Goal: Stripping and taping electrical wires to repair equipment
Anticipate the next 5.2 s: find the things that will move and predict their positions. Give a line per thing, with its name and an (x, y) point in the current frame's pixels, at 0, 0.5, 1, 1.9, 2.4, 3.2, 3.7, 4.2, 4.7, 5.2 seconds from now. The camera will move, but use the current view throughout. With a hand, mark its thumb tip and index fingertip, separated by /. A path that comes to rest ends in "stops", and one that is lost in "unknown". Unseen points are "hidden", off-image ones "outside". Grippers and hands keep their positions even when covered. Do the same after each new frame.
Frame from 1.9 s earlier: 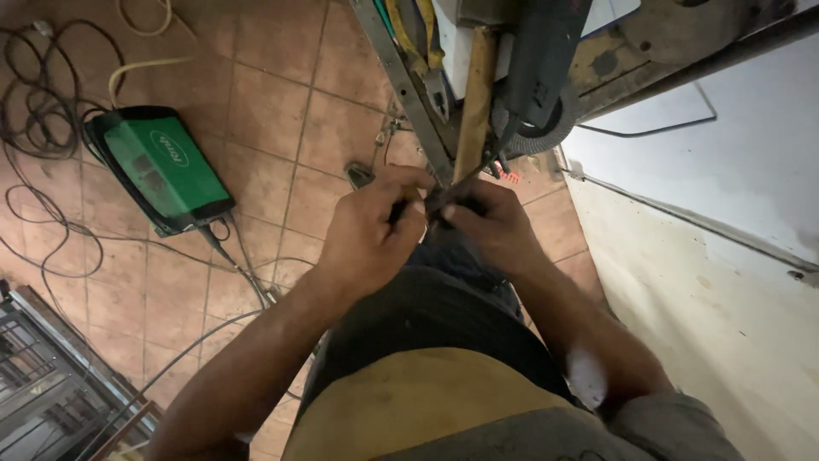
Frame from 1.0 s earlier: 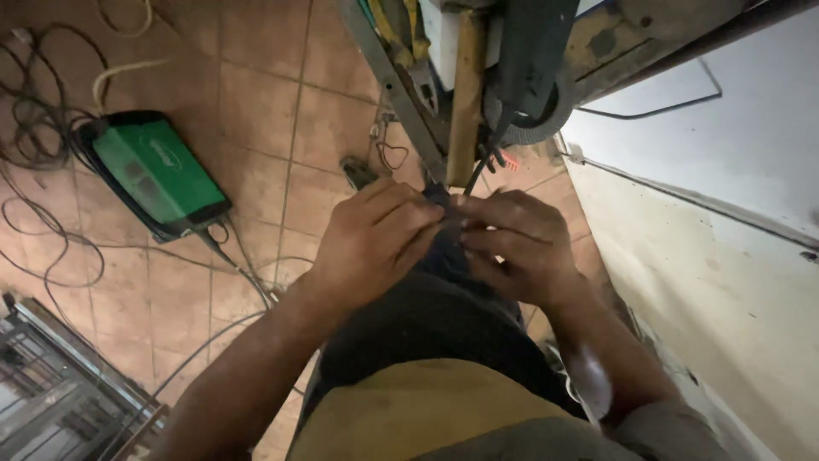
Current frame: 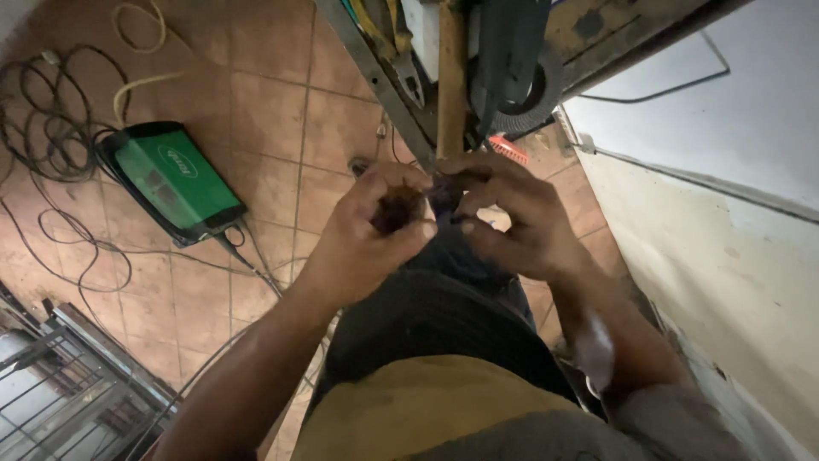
black power cord: (443, 192) (435, 188) (424, 186) (428, 181) (429, 183) (399, 210) (421, 181) (436, 180) (402, 219) (425, 194)
left hand: (432, 221)/(425, 184) (414, 195)/(427, 198) (399, 178)/(413, 186) (411, 188)/(427, 172) (416, 194)/(420, 182) (335, 171)/(389, 210) (406, 161)/(381, 112) (428, 174)/(420, 176) (397, 238)/(389, 200) (417, 214)/(428, 199)
right hand: (457, 219)/(460, 213) (473, 205)/(475, 197) (425, 193)/(429, 184) (433, 200)/(432, 187) (416, 273)/(417, 262) (425, 204)/(420, 198) (446, 171)/(433, 164) (436, 214)/(434, 192) (433, 198)/(418, 209) (439, 178)/(438, 184)

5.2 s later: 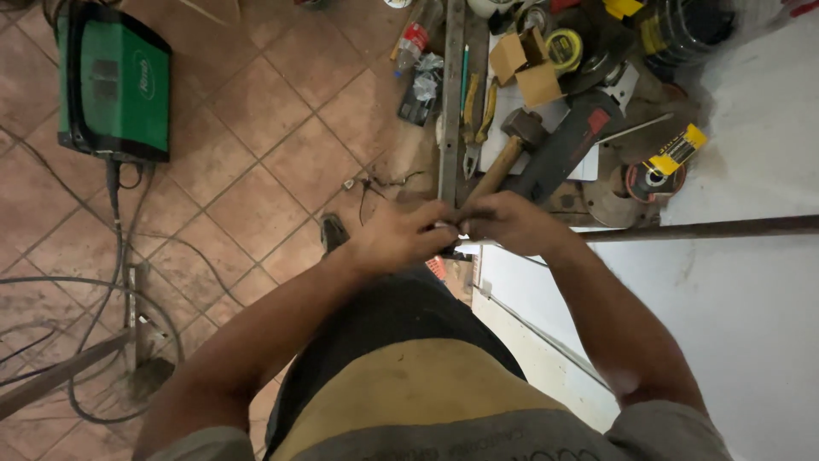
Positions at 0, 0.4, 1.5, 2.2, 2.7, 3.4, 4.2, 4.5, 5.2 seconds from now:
black power cord: (454, 228) (432, 234) (434, 242) (443, 224) (440, 226) (440, 225) (436, 223) (437, 240) (453, 231)
left hand: (448, 235)/(461, 230) (431, 217)/(423, 208) (426, 244)/(423, 251) (436, 218)/(448, 186) (427, 222)/(431, 215) (422, 203)/(420, 185) (443, 211)/(422, 219) (439, 235)/(413, 243) (440, 245)/(450, 230)
right hand: (464, 225)/(460, 229) (446, 242)/(444, 236) (434, 252)/(446, 240) (468, 223)/(456, 226) (442, 230)/(443, 228) (451, 236)/(442, 220) (442, 227)/(447, 225) (439, 253)/(437, 238) (460, 231)/(448, 234)

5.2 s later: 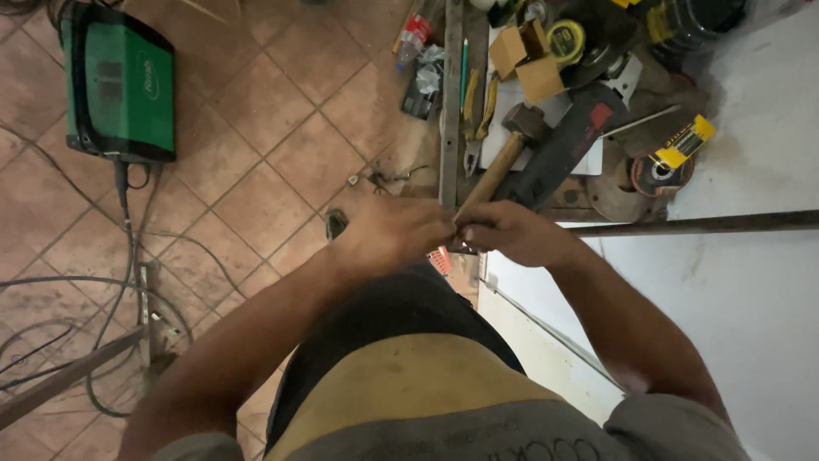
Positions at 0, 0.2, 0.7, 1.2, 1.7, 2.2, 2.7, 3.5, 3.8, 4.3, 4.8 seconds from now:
black power cord: (454, 230) (440, 233) (439, 235) (451, 230) (430, 239) (419, 225) (423, 207) (405, 204) (405, 204) (405, 204) hidden
roll of black electrical tape: hidden hidden hidden hidden hidden outside outside outside outside (348, 67) (122, 383)
red utility knife: hidden hidden hidden hidden outside outside outside outside (492, 124) (275, 213) (130, 367)
left hand: (441, 245)/(451, 230) (440, 223)/(428, 233) (424, 234)/(435, 224) (447, 242)/(443, 230) (445, 233)/(443, 252) (431, 176)/(436, 178) (529, 22)/(537, 15) outside outside (375, 84)/(359, 108) (138, 359)/(166, 343)
right hand: (462, 230)/(450, 233) (442, 244)/(442, 235) (465, 242)/(451, 236) (459, 241)/(455, 235) (449, 242)/(468, 242) (444, 200)/(458, 198) (426, 136)/(428, 139) outside (475, 25)/(504, 59) (294, 144)/(320, 172) (148, 329)/(160, 357)

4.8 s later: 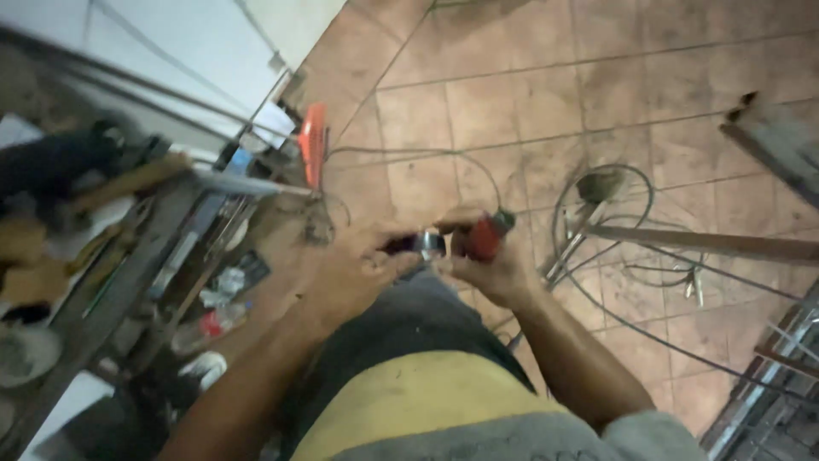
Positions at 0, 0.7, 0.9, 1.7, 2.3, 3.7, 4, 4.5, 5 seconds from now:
roll of black electrical tape: (426, 245) outside outside outside outside outside outside outside outside
red utility knife: (486, 237) (611, 78) (623, 27) outside outside outside outside outside outside
left hand: (430, 249)/(418, 243) (547, 10)/(550, 25) outside outside outside outside outside outside outside
right hand: (435, 259)/(443, 233) (567, 44)/(578, 26) outside outside outside outside outside outside outside

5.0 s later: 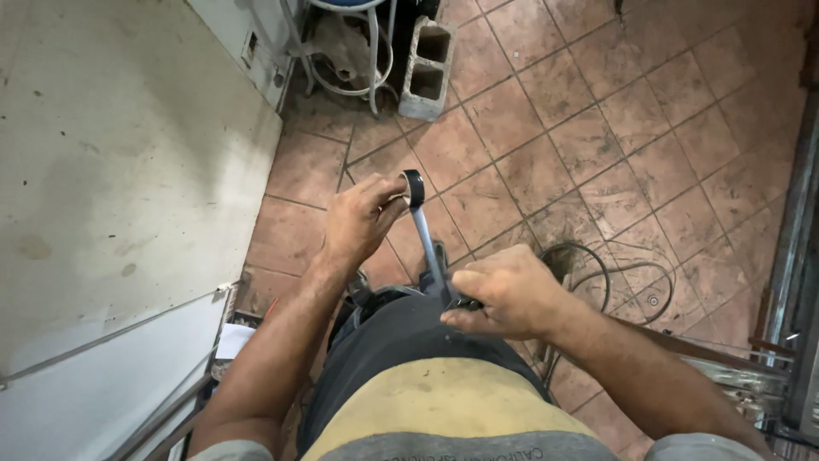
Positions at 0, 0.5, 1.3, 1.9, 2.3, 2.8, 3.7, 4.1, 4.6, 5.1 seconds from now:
roll of black electrical tape: (412, 188) (402, 166) (362, 175) (400, 245) (427, 300) (447, 435) outside outside hidden hidden
red utility knife: (466, 303) (452, 301) (415, 299) (444, 276) (473, 302) (478, 401) outside outside outside outside
strip of black electrical tape: (429, 250) (421, 243) (374, 256) (388, 296) (415, 347) outside outside outside outside outside
left hand: (408, 199)/(408, 188) (402, 178)/(398, 171) (371, 190)/(372, 178) (403, 275)/(414, 243) (433, 328)/(433, 303) outside/(457, 426) outside outside outside outside
right hand: (442, 321)/(471, 299) (433, 333)/(462, 308) (405, 337)/(383, 317) (440, 297)/(429, 275) (483, 343)/(479, 329) outside outside outside outside outside

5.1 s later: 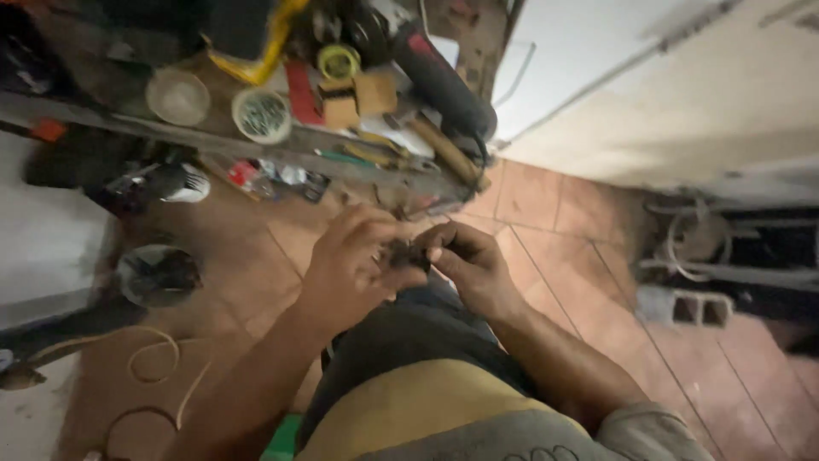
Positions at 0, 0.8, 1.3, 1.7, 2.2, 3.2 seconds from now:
black power cord: hidden (458, 205) (452, 229) (459, 234) (462, 230) (471, 242)
strip of black electrical tape: (412, 256) (535, 264) (500, 250) (474, 236) (472, 232) (477, 242)
left hand: (430, 284)/(414, 220) (449, 217)/(444, 207) (455, 243)/(440, 237) (446, 251)/(450, 241) (464, 239)/(450, 231) (483, 261)/(472, 241)
right hand: (429, 251)/(430, 249) (534, 264)/(535, 264) (499, 249)/(497, 248) (470, 234)/(468, 232) (474, 235)/(471, 232) (478, 239)/(480, 239)

